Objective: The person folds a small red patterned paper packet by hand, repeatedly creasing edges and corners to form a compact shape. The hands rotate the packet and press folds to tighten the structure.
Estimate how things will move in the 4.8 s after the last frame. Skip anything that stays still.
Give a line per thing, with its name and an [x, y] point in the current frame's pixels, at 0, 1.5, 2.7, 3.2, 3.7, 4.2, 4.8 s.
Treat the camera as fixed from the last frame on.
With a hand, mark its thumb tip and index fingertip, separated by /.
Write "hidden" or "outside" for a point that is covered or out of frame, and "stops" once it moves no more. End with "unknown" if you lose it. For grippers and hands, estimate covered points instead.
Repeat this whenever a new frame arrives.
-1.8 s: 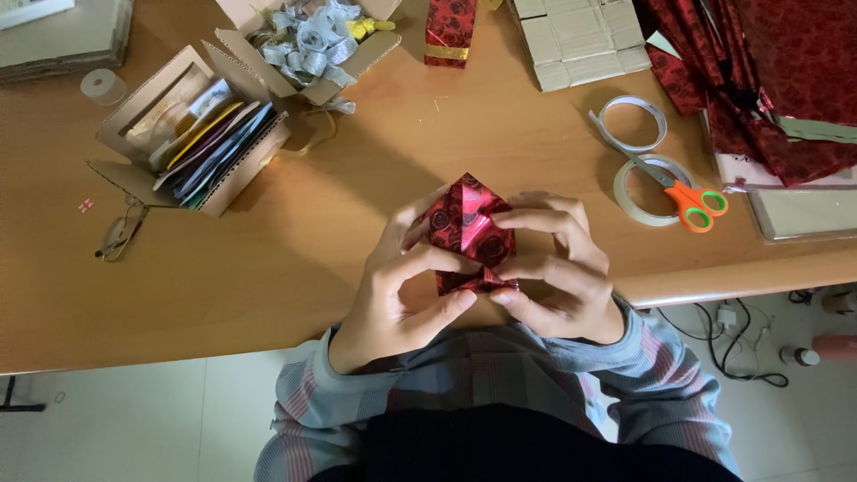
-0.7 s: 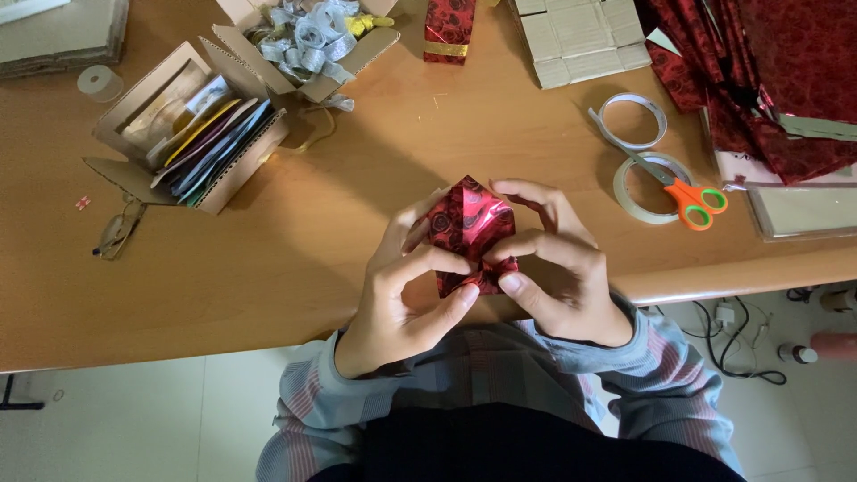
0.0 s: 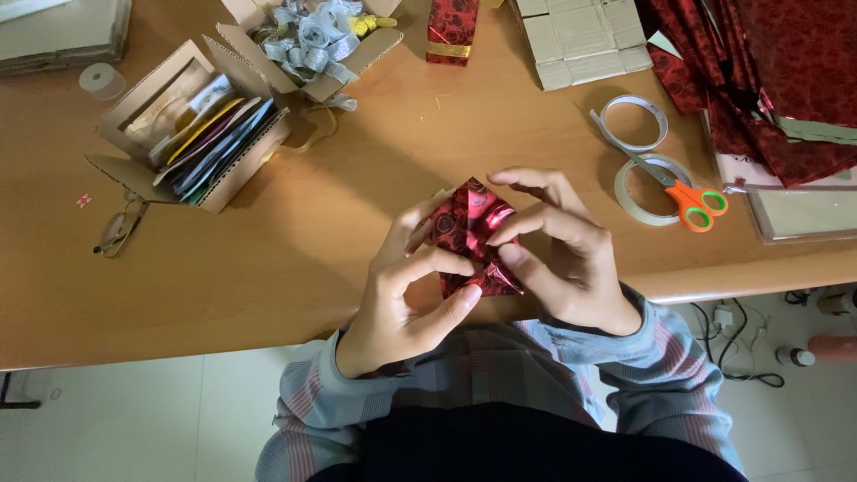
left hand: [478, 287]/[473, 271] [481, 284]/[473, 269] [485, 276]/[478, 257] [486, 275]/[475, 234] [454, 271]/[461, 229] [465, 272]/[462, 235] [470, 270]/[465, 232]
right hand: [502, 255]/[495, 247] [504, 285]/[508, 272] [504, 274]/[513, 259] [506, 274]/[513, 256] [535, 283]/[525, 242] [517, 259]/[521, 231] [501, 275]/[498, 225]

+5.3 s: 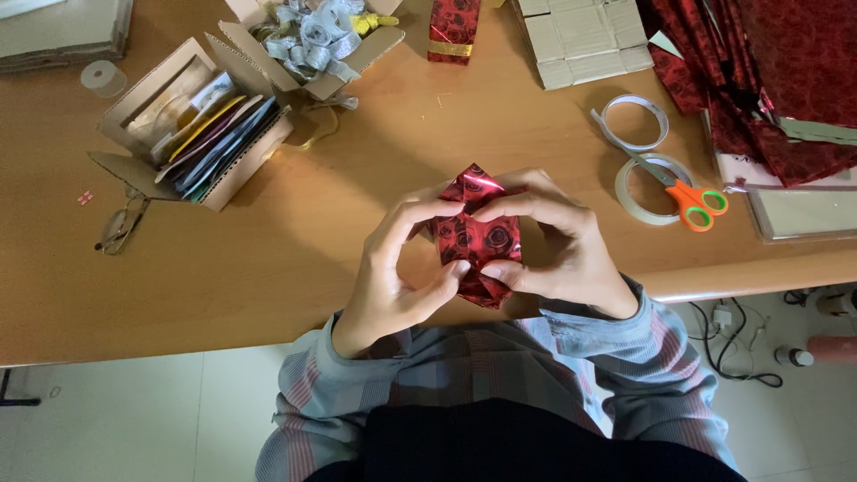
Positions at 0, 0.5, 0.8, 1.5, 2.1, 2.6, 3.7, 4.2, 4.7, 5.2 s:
left hand: [465, 263]/[456, 206] [467, 267]/[466, 221] [467, 267]/[477, 237] [465, 264]/[479, 237] [456, 264]/[449, 218] [456, 251]/[452, 218] [461, 262]/[476, 248] [465, 317]/[478, 250] [469, 285]/[475, 255] [480, 282]/[464, 269]
right hand: [490, 272]/[480, 218] [491, 274]/[479, 214] [489, 277]/[479, 215] [515, 237]/[513, 208] [512, 239]/[513, 206] [505, 254]/[509, 208] [491, 273]/[480, 214] [492, 266]/[480, 212] [491, 259]/[479, 209] [495, 253]/[479, 212]

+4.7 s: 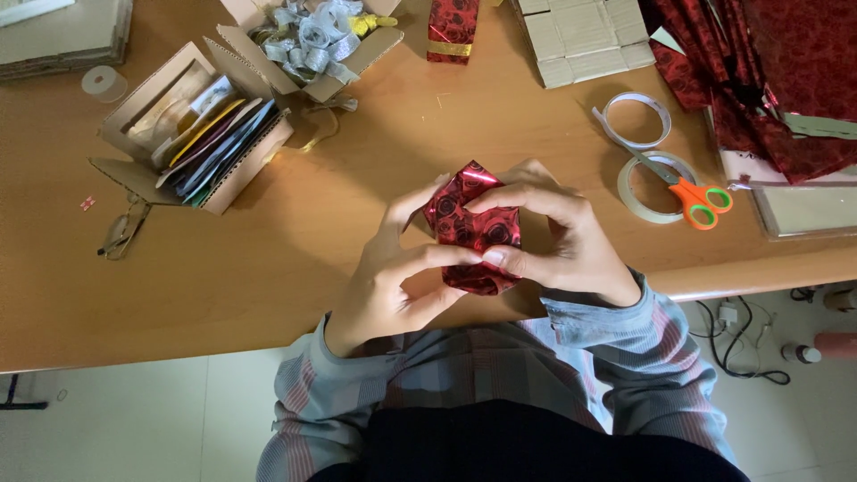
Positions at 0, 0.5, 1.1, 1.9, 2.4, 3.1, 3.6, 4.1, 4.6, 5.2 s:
left hand: [467, 284]/[473, 254] [478, 281]/[463, 268] [478, 268]/[463, 258] [482, 267]/[469, 256] [483, 265]/[462, 235] [453, 258]/[452, 217] [454, 253]/[449, 214] [470, 262]/[458, 204] [476, 272]/[465, 216] [469, 311]/[470, 256]
right hand: [489, 259]/[477, 209] [493, 253]/[476, 212] [499, 291]/[503, 251] [496, 254]/[500, 250] [496, 252]/[503, 244] [500, 255]/[504, 246] [512, 243]/[512, 220] [491, 261]/[487, 215] [489, 270]/[476, 211] [491, 268]/[472, 211]

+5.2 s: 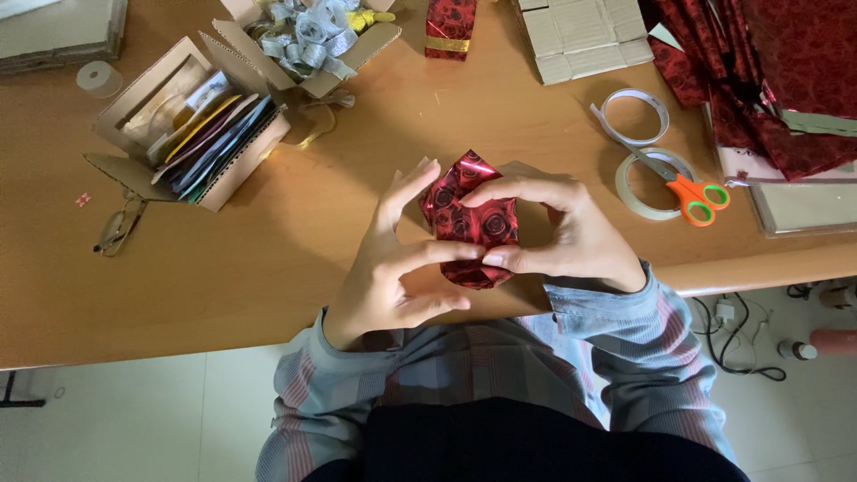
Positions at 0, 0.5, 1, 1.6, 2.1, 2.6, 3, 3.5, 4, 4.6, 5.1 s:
red rose-patterned paper packet with folded flaps: [473, 221] [472, 220] [469, 223] [477, 220] [483, 221] [469, 219] [451, 204] [438, 204] [431, 222] [433, 225] [442, 229]
left hand: [468, 305]/[470, 249] [469, 273]/[458, 262] [471, 267]/[454, 261] [481, 253]/[431, 168] [484, 250]/[439, 167] [471, 244]/[422, 167] [463, 237]/[395, 158] [443, 272]/[367, 208] [421, 272]/[427, 214] [438, 256]/[422, 222] [442, 246]/[425, 224]
right hand: [491, 262]/[472, 203] [491, 260]/[472, 209] [497, 284]/[468, 210] [491, 261]/[476, 212] [492, 248]/[484, 211] [493, 274]/[503, 232] [446, 280]/[482, 222] [456, 258]/[470, 210] [486, 257]/[459, 231] [449, 292]/[438, 210] [460, 275]/[437, 228]

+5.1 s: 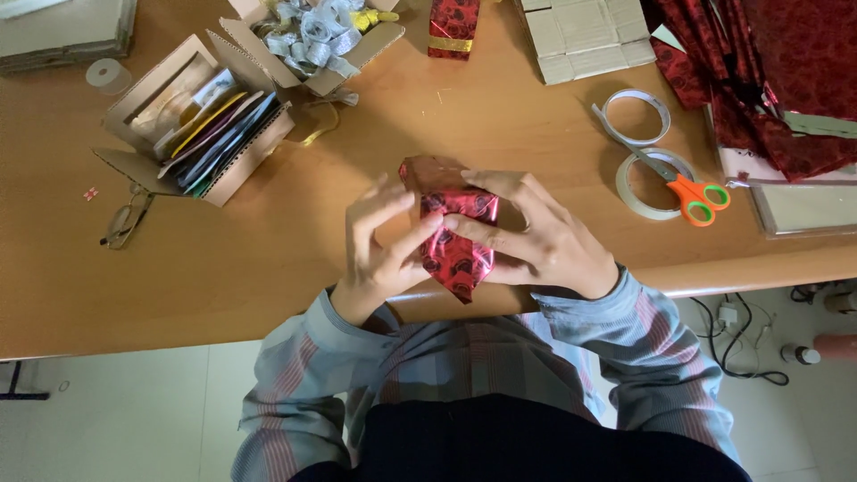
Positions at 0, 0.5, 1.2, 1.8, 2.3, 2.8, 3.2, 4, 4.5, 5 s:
left hand: [453, 243]/[438, 219] [465, 252]/[451, 225] [461, 255]/[446, 234] [466, 262]/[448, 232] [456, 271]/[449, 234] [459, 273]/[448, 231] [460, 273]/[447, 224] [464, 273]/[452, 227] [461, 275]/[452, 226] [455, 264]/[453, 227]
right hand: [471, 270]/[450, 223] [476, 273]/[454, 241] [467, 275]/[466, 254] [465, 279]/[464, 267] [464, 274]/[472, 257] [460, 280]/[462, 258] [464, 288]/[473, 271] [472, 279]/[467, 265] [469, 276]/[470, 263] [466, 270]/[480, 255]

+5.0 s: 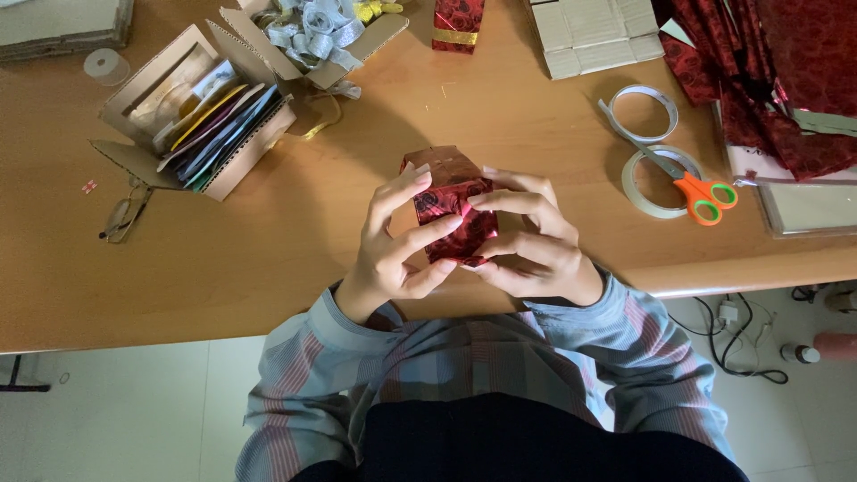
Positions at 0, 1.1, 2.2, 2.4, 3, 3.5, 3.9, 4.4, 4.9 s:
red rose-patterned paper packet with folded flaps: [453, 210] [456, 210] [466, 225] stops
left hand: [456, 259]/[454, 221] [462, 259]/[460, 222] [465, 265]/[464, 227] [463, 264]/[465, 225] [466, 273]/[466, 228] [467, 277]/[464, 233] [471, 289]/[466, 236] [473, 290]/[448, 243] [450, 257]/[447, 214]
right hand: [467, 264]/[481, 249] [469, 226]/[485, 208] [492, 289]/[486, 271] [483, 295]/[477, 256] [482, 298]/[474, 252] [482, 296]/[474, 249] [483, 304]/[475, 256] unknown

